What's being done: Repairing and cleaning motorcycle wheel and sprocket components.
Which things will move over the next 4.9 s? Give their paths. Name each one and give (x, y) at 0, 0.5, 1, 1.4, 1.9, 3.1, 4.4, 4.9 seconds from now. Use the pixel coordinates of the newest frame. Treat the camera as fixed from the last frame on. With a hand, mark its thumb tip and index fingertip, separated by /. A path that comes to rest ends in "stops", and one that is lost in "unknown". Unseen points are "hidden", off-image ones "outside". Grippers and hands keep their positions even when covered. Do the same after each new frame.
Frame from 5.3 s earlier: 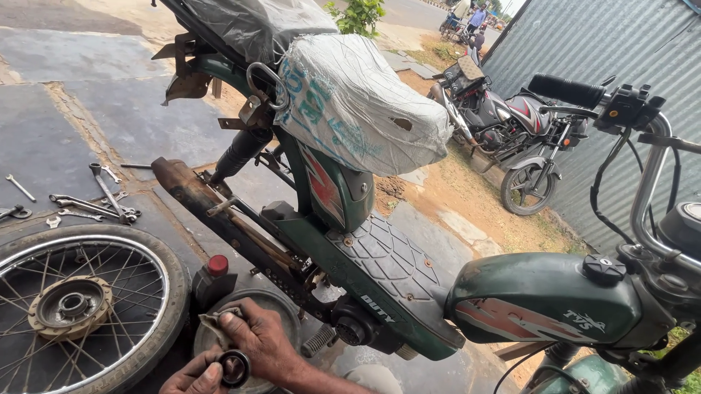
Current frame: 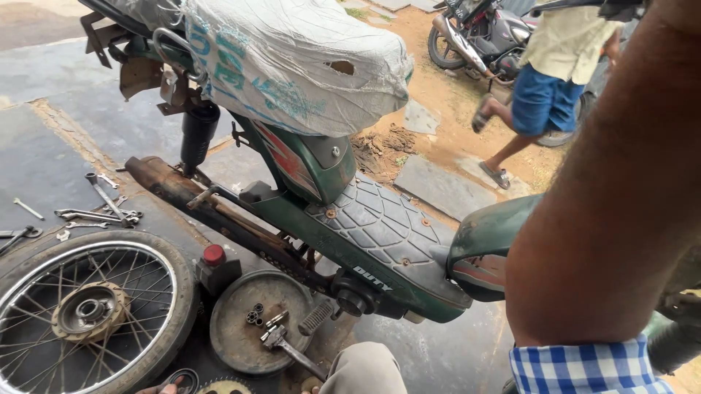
black ring seal: hidden (192, 379) (179, 384) (176, 385) (170, 380) (155, 376) (168, 374) (157, 374)

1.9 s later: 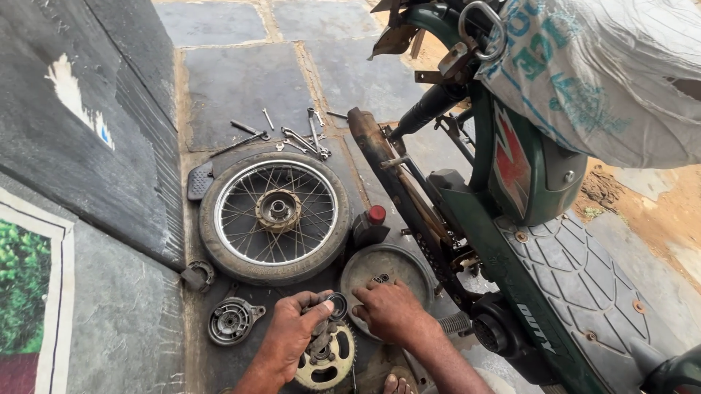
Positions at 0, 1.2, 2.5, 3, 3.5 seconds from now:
black ring seal: (335, 305) (329, 296) (338, 300) (331, 295) (328, 287)
small dark greasy rag: (321, 340) (313, 328) (321, 336) (316, 330) (315, 320)
left hand: (330, 306)/(334, 303) (324, 296)/(327, 291) (333, 301)/(336, 296) (326, 296)/(328, 289) (324, 290)/(327, 285)
right hand: (354, 313)/(355, 292) (357, 314)/(359, 295) (359, 323)/(361, 304) (366, 311)/(368, 291) (388, 270)/(422, 219)

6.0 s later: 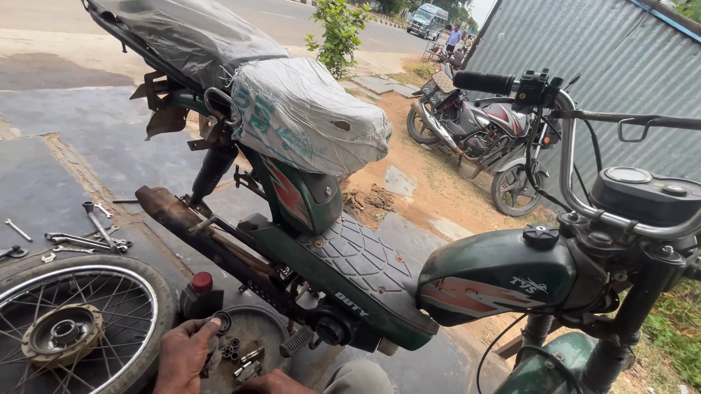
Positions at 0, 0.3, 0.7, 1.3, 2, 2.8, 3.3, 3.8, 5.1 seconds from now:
black ring seal: (220, 323) (217, 328) (208, 337) (202, 338) (129, 356) (145, 351) (156, 337) (160, 345) (158, 356)
small dark greasy rag: (210, 357) (209, 362) (191, 377) (174, 375) (112, 367) (131, 359) (136, 357) (138, 357) (146, 352)
left hand: (215, 323)/(215, 325) (215, 326)/(214, 329) (200, 338)/(203, 336) (184, 354)/(186, 354) (123, 362)/(121, 367) (140, 362)/(133, 368) (149, 350)/(150, 351) (150, 355)/(151, 350) (143, 352)/(145, 349)
right hand: outside/(238, 392) outside (250, 372)/(244, 359) (213, 335)/(207, 336) (130, 355)/(130, 355) (147, 348)/(147, 346) (165, 332)/(164, 338) (167, 334)/(167, 341) (161, 346)/(164, 353)

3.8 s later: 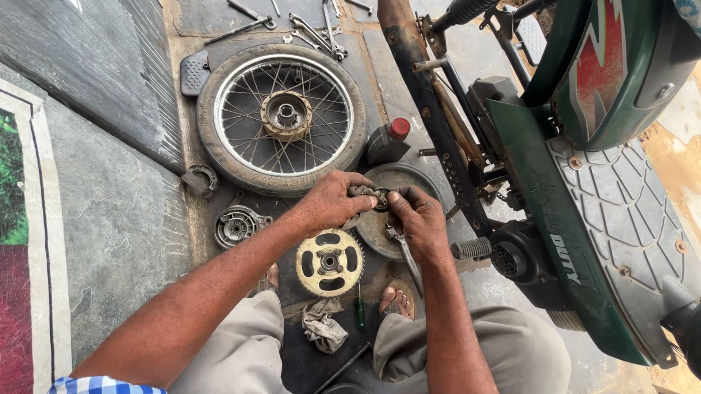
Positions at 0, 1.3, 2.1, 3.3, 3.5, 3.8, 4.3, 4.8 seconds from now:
black ring seal: (381, 199) (375, 208) (403, 188) hidden hidden hidden hidden hidden
small dark greasy rag: (360, 198) (367, 198) (321, 237) (308, 203) (327, 201) (434, 179) (380, 249) (348, 290)
left hand: (372, 205)/(370, 197) (366, 198)/(366, 192) (332, 216)/(339, 210) (306, 199)/(302, 192) (310, 199)/(297, 175) (105, 115)/(187, 115) (266, 230)/(248, 191) (231, 205)/(210, 180)
right hand: (392, 194)/(387, 198) (382, 201)/(379, 207) (413, 188)/(409, 188) (315, 194)/(279, 202) (341, 183)/(332, 182) (442, 167)/(436, 165) (337, 210)/(342, 213) (338, 268)/(339, 272)

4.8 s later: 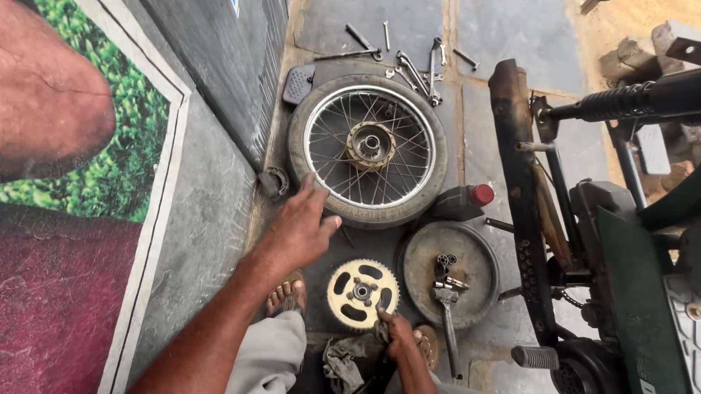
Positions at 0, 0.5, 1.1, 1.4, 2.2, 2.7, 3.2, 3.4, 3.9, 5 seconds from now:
small dark greasy rag: (381, 332) (398, 293) (488, 368) (468, 355) hidden hidden hidden (378, 380) (395, 393) (395, 393)
gold sprocket with hub: (363, 293) (382, 249) (456, 266) (436, 258) (368, 261) (367, 265) (374, 266) stops
long steel rod: outside outside outside outside outside outside outside outside (341, 389) (388, 289)
left hand: (338, 226)/(321, 194) (329, 209)/(309, 187) (365, 188)/(375, 209) (364, 184)/(371, 206) (348, 226)/(319, 196) (355, 245)/(335, 218) (369, 263)/(350, 238) (369, 272)/(352, 244) (353, 276)/(341, 246) (365, 279)/(354, 254)
right hand: (379, 306)/(377, 310) (392, 261)/(396, 261) (459, 273)/(455, 260) (454, 269)/(451, 258) (385, 261)/(387, 265) (361, 306)/(362, 300) (352, 358)/(362, 347) (373, 343)/(386, 338) (357, 380)/(355, 373) (409, 292)/(397, 283)

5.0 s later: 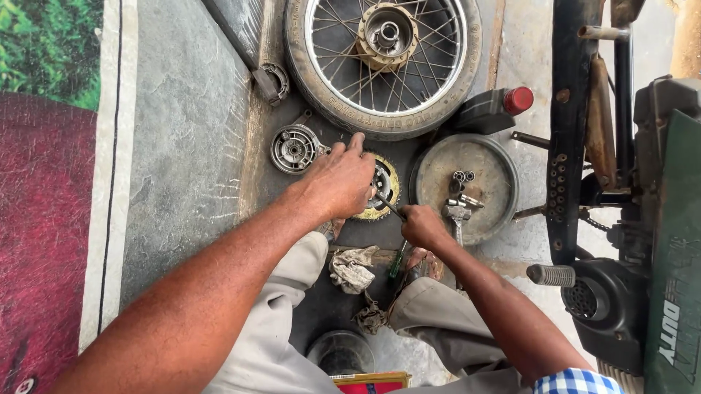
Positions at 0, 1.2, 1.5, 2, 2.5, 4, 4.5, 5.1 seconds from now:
long steel rod: (389, 205) (433, 195) (445, 183) (445, 194) (445, 192) (427, 165) (401, 183) (395, 187)
metal hammer: (458, 224) (458, 224) (471, 226) (499, 207) (468, 213) (496, 186) (455, 191) (423, 206)
left hand: (365, 197)/(356, 170) (386, 192)/(393, 192) (391, 185)/(399, 186) (383, 189)/(397, 189) (386, 191)/(396, 191) (388, 188)/(386, 184) (385, 191)/(385, 184) (390, 189)/(390, 186)
right hand: (412, 222)/(401, 212) (460, 219)/(479, 218) (448, 238)/(464, 239) (430, 218)/(449, 217) (426, 234)/(430, 229) (427, 227)/(435, 224) (412, 228)/(422, 223) (407, 230)/(416, 229)

